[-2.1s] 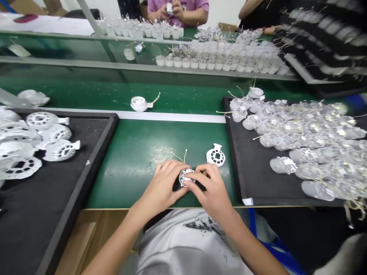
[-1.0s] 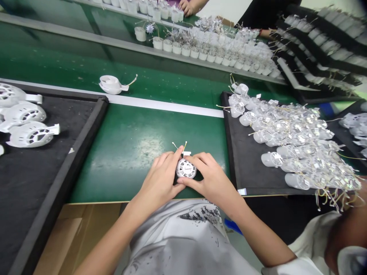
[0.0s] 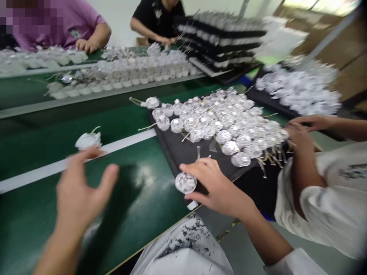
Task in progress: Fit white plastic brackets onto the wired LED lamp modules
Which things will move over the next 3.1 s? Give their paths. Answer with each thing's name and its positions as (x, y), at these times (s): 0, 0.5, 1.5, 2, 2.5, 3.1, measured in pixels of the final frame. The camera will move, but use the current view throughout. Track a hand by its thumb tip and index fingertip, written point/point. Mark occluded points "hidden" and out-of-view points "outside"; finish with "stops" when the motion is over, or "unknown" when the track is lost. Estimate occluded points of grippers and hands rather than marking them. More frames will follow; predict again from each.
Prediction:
wired LED lamp module: (186, 183) (147, 212) (109, 223) (125, 214) (128, 213) (121, 209)
white plastic bracket: outside outside (72, 237) (141, 200) (141, 203) (130, 201)
left hand: (121, 173)/(100, 146) (157, 221)/(153, 197) outside (126, 226)/(105, 196) (133, 220)/(107, 195) (107, 212)/(118, 192)
right hand: (184, 195)/(176, 169) (155, 211)/(148, 200) (119, 257)/(109, 228) (118, 232)/(116, 206) (119, 234)/(114, 209) (98, 242)/(107, 202)

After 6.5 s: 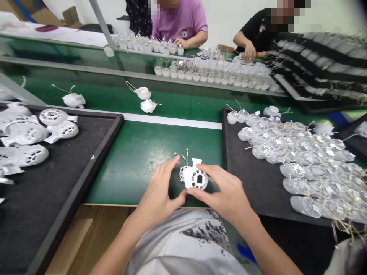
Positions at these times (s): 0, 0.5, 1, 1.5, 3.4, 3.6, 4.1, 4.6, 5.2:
wired LED lamp module: (186, 175) (186, 175) (200, 160) (105, 102) stops
white plastic bracket: (197, 177) (186, 173) (199, 158) (105, 101) stops
wired LED lamp module: hidden hidden hidden (218, 147) (184, 170) (188, 167) (188, 167) (188, 167) (190, 169)
white plastic bracket: hidden hidden hidden hidden (32, 159) (44, 162) (121, 154) (238, 172) (191, 168)
white plastic bracket: hidden hidden hidden hidden (2, 165) (12, 171) (49, 183) (115, 160) (120, 158)
left hand: (185, 190)/(182, 160) (185, 184)/(182, 154) (197, 153)/(194, 146) (194, 144)/(190, 116) (20, 171)/(5, 153) (24, 182)/(15, 160) (69, 191)/(62, 163) (150, 172)/(157, 158) (185, 177)/(183, 151)
right hand: (191, 192)/(196, 171) (182, 183)/(185, 167) (197, 165)/(201, 148) (222, 152)/(224, 128) (151, 187)/(152, 177) (67, 187)/(40, 163) (129, 157)/(116, 146) (232, 178)/(235, 160) (186, 177)/(188, 160)

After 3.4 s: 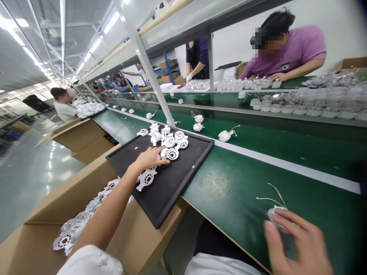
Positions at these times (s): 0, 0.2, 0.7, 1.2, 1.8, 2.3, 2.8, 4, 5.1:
wired LED lamp module: (279, 216) (285, 216) (285, 216) (285, 216) (290, 221) (293, 220) (292, 219) (281, 140) (281, 140)
white plastic bracket: (172, 154) (176, 158) (225, 173) outside (294, 221) (294, 219) (293, 217) (281, 140) (281, 140)
white plastic bracket: (163, 154) (167, 158) (187, 174) (218, 175) (221, 174) (221, 174) (221, 174) (221, 174) (268, 211)
left hand: (169, 159)/(165, 148) (170, 166)/(169, 153) (192, 183)/(196, 166) (238, 196)/(247, 187) (275, 225)/(279, 193) (278, 226)/(280, 192) (278, 229)/(283, 196) (274, 234)/(278, 206) (254, 219)/(260, 197)
right hand: (247, 214)/(249, 205) (190, 179)/(185, 161) (231, 177)/(223, 166) outside (284, 228)/(290, 209) (284, 229)/(289, 208) (278, 225)/(283, 207) (298, 239)/(290, 207) (282, 245)/(290, 217)

